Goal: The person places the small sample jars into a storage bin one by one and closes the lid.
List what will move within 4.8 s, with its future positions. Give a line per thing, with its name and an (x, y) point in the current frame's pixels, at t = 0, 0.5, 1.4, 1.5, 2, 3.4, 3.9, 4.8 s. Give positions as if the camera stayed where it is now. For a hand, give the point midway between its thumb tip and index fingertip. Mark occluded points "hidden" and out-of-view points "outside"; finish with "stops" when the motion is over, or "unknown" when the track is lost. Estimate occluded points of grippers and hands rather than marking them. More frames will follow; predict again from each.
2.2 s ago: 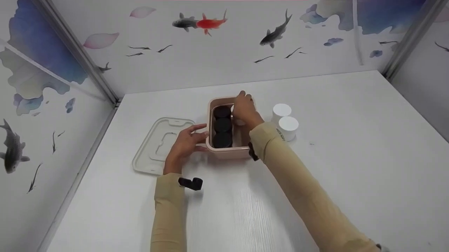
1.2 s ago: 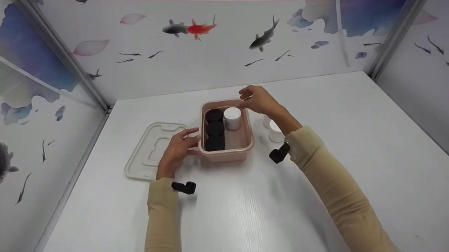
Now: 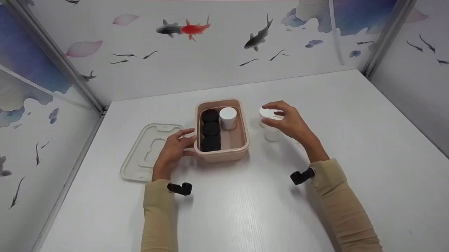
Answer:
small white jar: (273, 133) (273, 133) (272, 127) (271, 126) (263, 116) (233, 114) (228, 120) (227, 125)
right hand: (265, 115) (277, 120) (274, 125) (274, 123) (266, 115) (234, 111) (230, 118) (228, 125)

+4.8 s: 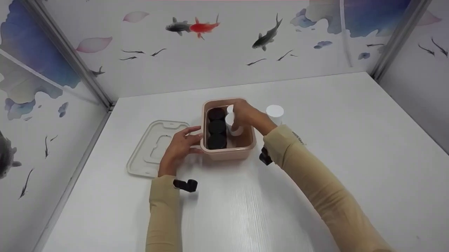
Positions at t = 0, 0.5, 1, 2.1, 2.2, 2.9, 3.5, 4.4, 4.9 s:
right hand: (235, 124) (235, 125) (232, 120) (261, 112) (267, 110) (278, 111) (278, 113) (278, 113) (271, 107)

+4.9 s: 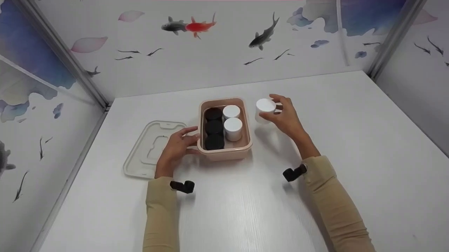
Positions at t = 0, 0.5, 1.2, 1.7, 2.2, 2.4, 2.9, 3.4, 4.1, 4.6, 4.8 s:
small white jar: (265, 111) (255, 110) (242, 119) (238, 129) (234, 133) (232, 135) (231, 139) stops
left hand: (203, 132) (203, 132) (203, 132) (203, 132) (203, 132) (203, 132) (204, 132) (204, 132) (160, 138) (136, 153) (133, 157)
right hand: (268, 106) (258, 105) (243, 117) (238, 128) (234, 134) (231, 137) (236, 141) (237, 141) (202, 135) (182, 160) (184, 158)

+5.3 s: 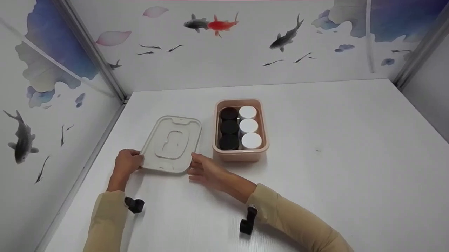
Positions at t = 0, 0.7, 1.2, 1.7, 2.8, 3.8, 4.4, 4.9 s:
white plastic bin lid: (172, 144) (171, 141) (185, 144) (196, 142) (211, 132) (237, 117) (241, 121) (241, 123)
left hand: (145, 155) (153, 142) (174, 143) (194, 150) (196, 143) (215, 122) (219, 122) (220, 124)
right hand: (196, 157) (189, 136) (189, 120) (199, 121) (226, 119) (262, 108) (265, 112) (264, 114)

